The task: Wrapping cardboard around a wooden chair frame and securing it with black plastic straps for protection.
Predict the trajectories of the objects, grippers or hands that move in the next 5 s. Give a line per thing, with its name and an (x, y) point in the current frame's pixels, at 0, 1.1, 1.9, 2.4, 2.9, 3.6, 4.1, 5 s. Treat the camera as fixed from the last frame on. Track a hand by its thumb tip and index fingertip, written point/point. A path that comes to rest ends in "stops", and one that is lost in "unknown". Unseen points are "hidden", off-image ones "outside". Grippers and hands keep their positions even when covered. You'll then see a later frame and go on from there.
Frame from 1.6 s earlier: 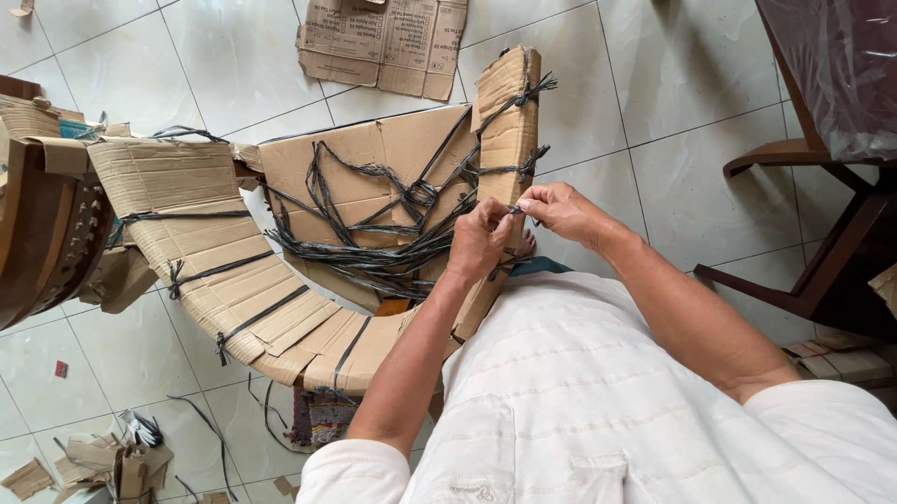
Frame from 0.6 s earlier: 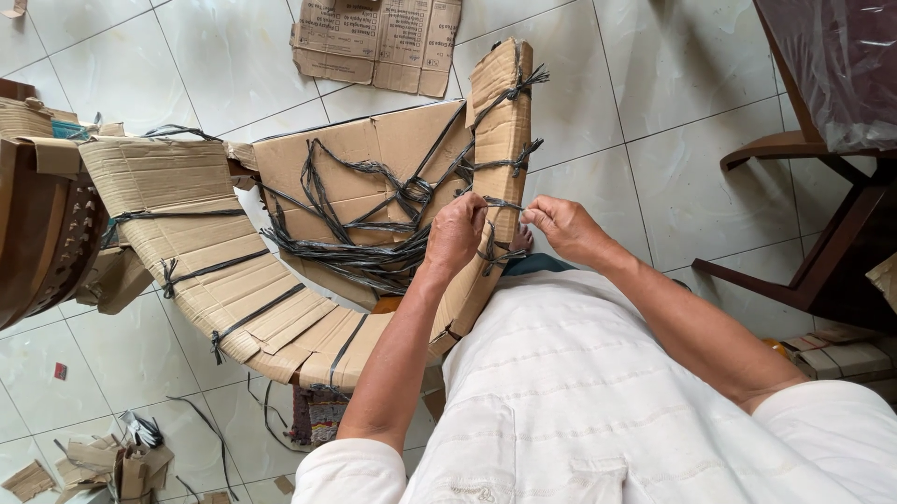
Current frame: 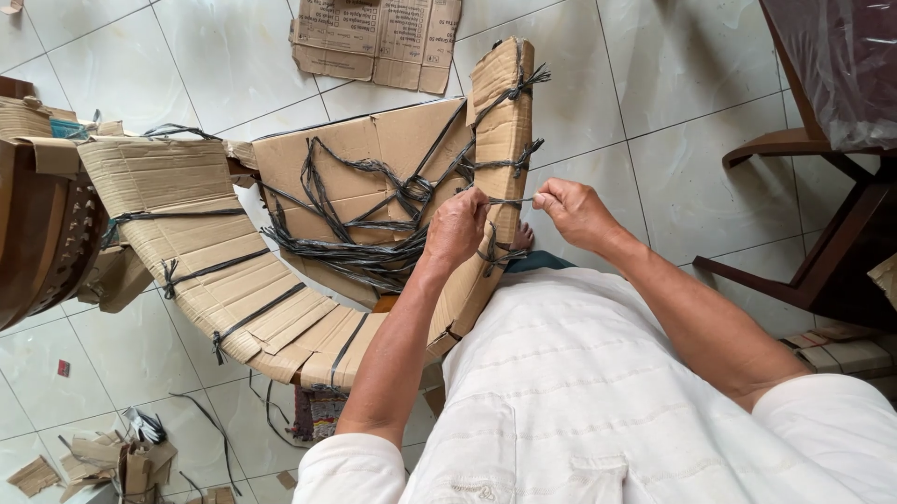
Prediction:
black plastic strap: (505, 200) (523, 204) (503, 199) (501, 203) (493, 199) (505, 199) (520, 199) (516, 197)
left hand: (485, 208)/(484, 208) (510, 193)/(512, 202) (474, 186)/(479, 191) (489, 193)/(497, 200) (499, 214)/(483, 189) (484, 207)/(483, 211) (521, 211)/(523, 195) (511, 190)/(506, 190)
right hand: (538, 196)/(537, 204) (544, 196)/(541, 201) (520, 194)/(525, 204) (512, 197)/(516, 209) (510, 194)/(512, 207) (533, 198)/(535, 213) (528, 193)/(532, 208) (532, 190)/(532, 203)

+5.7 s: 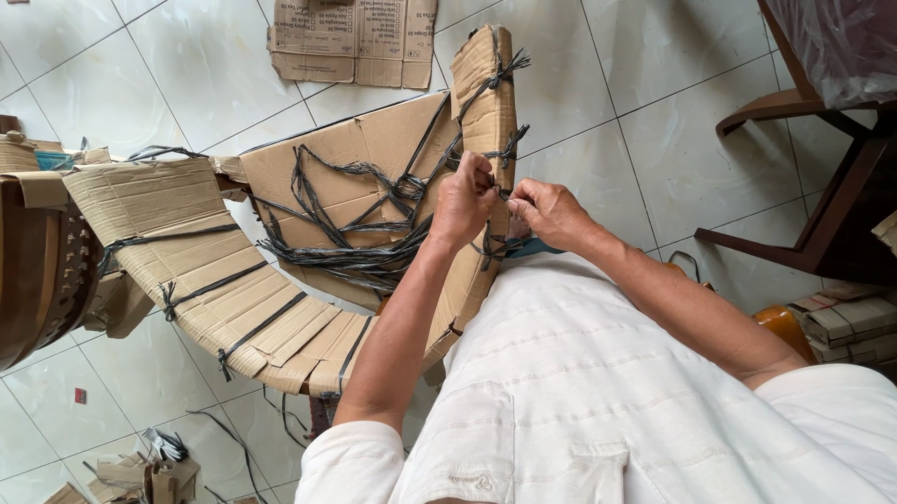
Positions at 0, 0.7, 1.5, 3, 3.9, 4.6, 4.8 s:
left hand: (495, 192)/(488, 172) (496, 192)/(502, 180) (488, 189)/(495, 178) (489, 197)/(489, 199) (482, 200)/(483, 185) (473, 210)/(475, 204) (477, 263)/(470, 251)
right hand: (507, 206)/(510, 212) (515, 175)/(499, 169) (501, 185)/(501, 183) (509, 186)/(512, 184) (515, 184)/(517, 186) (522, 182)/(520, 185) (539, 188)/(535, 185)

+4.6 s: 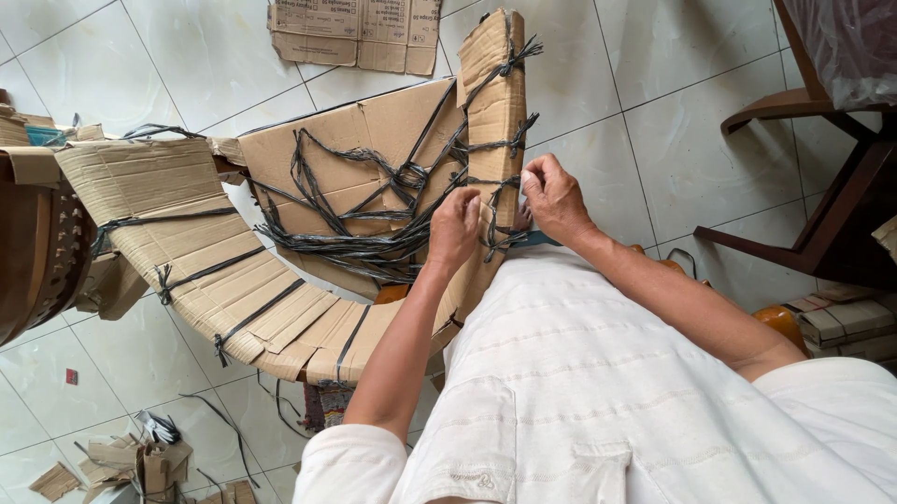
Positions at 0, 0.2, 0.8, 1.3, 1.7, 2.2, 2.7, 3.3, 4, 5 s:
black plastic strap: hidden hidden hidden hidden hidden (434, 234) (372, 245) (376, 326) (458, 297) (444, 291)
left hand: (477, 200)/(479, 194) (479, 254)/(472, 241) (453, 318)/(438, 303) (373, 321)/(374, 318) (383, 320)/(380, 323) (364, 324)/(362, 328) (368, 324)/(363, 332) (354, 297)/(370, 301) (327, 289)/(347, 290) (291, 296)/(311, 291)
right hand: (527, 173)/(526, 176) (545, 179)/(540, 176) (508, 234)/(510, 235) (500, 184)/(504, 186) (406, 240)/(414, 238) (434, 246)/(438, 242) (381, 257)/(377, 242) (391, 356)/(401, 371) (589, 299)/(588, 314) (605, 282)/(598, 294)

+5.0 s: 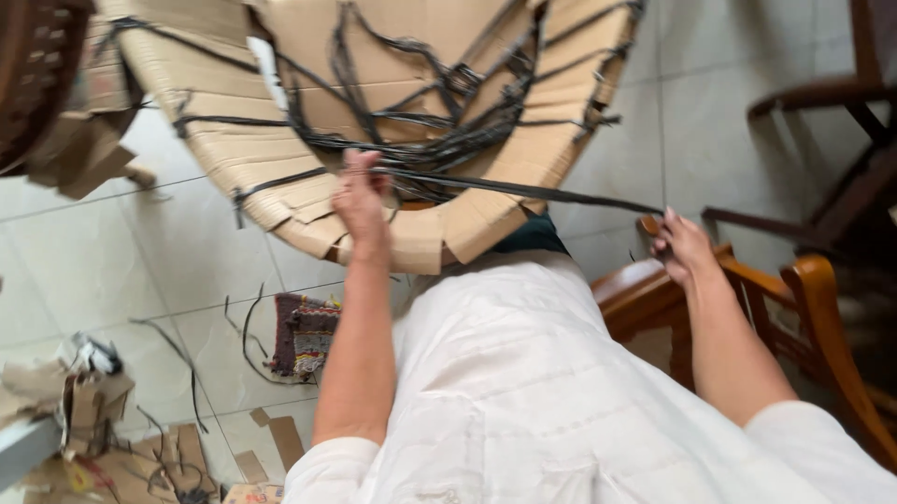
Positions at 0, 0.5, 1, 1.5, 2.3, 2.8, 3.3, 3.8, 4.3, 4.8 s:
black plastic strap: (512, 188) (505, 191) (515, 201) (574, 200) (510, 165) (484, 151) (458, 131) (566, 184) (563, 179) (558, 180)
left hand: (355, 151)/(376, 152) (294, 160)/(317, 159) (493, 174)/(502, 179) (514, 183)/(510, 180) (512, 151)/(497, 166) (501, 143)/(507, 147) (457, 111)/(468, 122) (569, 182)/(573, 179) (571, 188)/(564, 196) (555, 171)/(544, 185)
right hand: (667, 211)/(658, 222) (705, 196)/(701, 197) (548, 205)/(555, 168) (606, 215)/(595, 219) (590, 195)/(590, 197) (552, 224)/(559, 219) (611, 208)/(602, 225) (575, 196)/(579, 210) (577, 170)/(583, 176) (565, 186)/(575, 169)

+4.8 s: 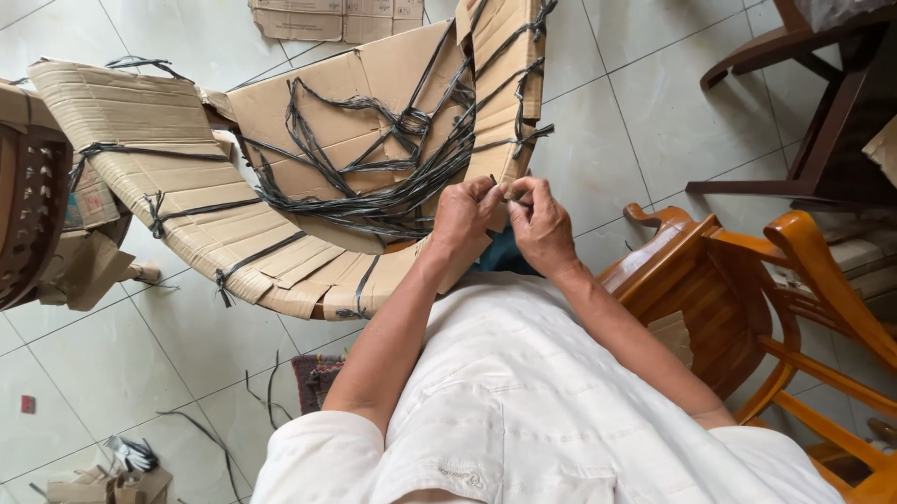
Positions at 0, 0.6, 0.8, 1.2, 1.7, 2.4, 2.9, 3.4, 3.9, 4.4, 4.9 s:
black plastic strap: (506, 197) (496, 202) (499, 197) (493, 206) (500, 194) (531, 198) (518, 192) (512, 187) (505, 184) stops
left hand: (502, 189)/(497, 204) (493, 182)/(497, 199) (500, 181)/(501, 195) (486, 181)/(486, 171) (495, 199)/(494, 200) (519, 187)/(518, 191) (516, 195)/(518, 190) (515, 194)/(514, 193) (502, 185)/(498, 166) (505, 193)/(499, 159) (507, 192)/(502, 166)
right hand: (511, 202)/(517, 184) (502, 216)/(494, 205) (502, 210)/(498, 208) (498, 207)/(493, 208) (504, 189)/(504, 188) (547, 195)/(550, 209) (524, 181)/(525, 196) (520, 175)/(515, 181) (513, 185)/(514, 183) (518, 181)/(513, 178) (514, 189)/(514, 187)

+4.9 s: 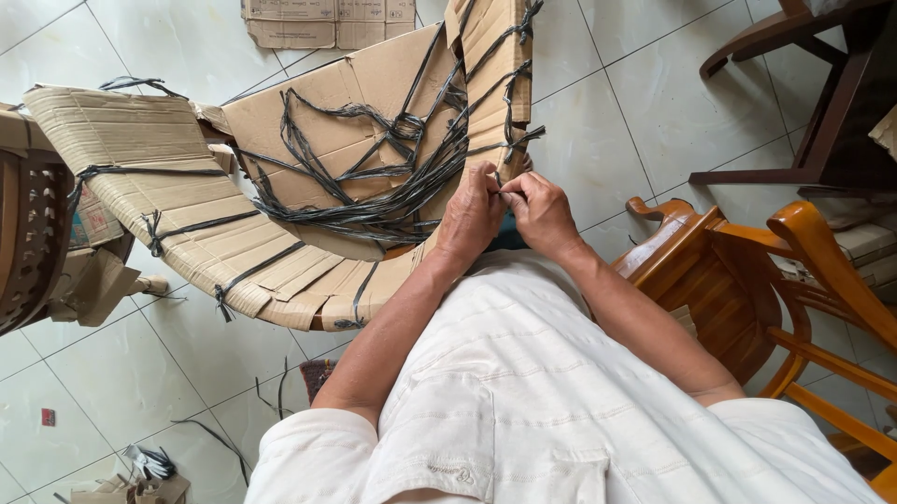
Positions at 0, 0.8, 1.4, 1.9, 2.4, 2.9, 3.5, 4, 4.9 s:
cardboard-wrapped wooden chair: (332, 181) (332, 181) (332, 181) (332, 181) (341, 186) (342, 195) (355, 181) stops
black plastic strap: (499, 188) (501, 194) (503, 193) (480, 188) stops
left hand: (499, 197)/(493, 171) (498, 202)/(501, 193) (497, 198)/(493, 202) (473, 219)/(467, 211) (411, 273)/(397, 273) (408, 271)/(396, 276) (404, 274)/(397, 276) (404, 270)/(396, 275) (346, 269)/(347, 280)
right hand: (506, 194)/(506, 191) (506, 191)/(505, 196) (506, 191)/(506, 193) (532, 183)/(531, 182) (501, 150)/(530, 127) (511, 145)/(534, 120) (508, 153)/(536, 125) (507, 155)/(535, 125) (514, 149)/(537, 123)

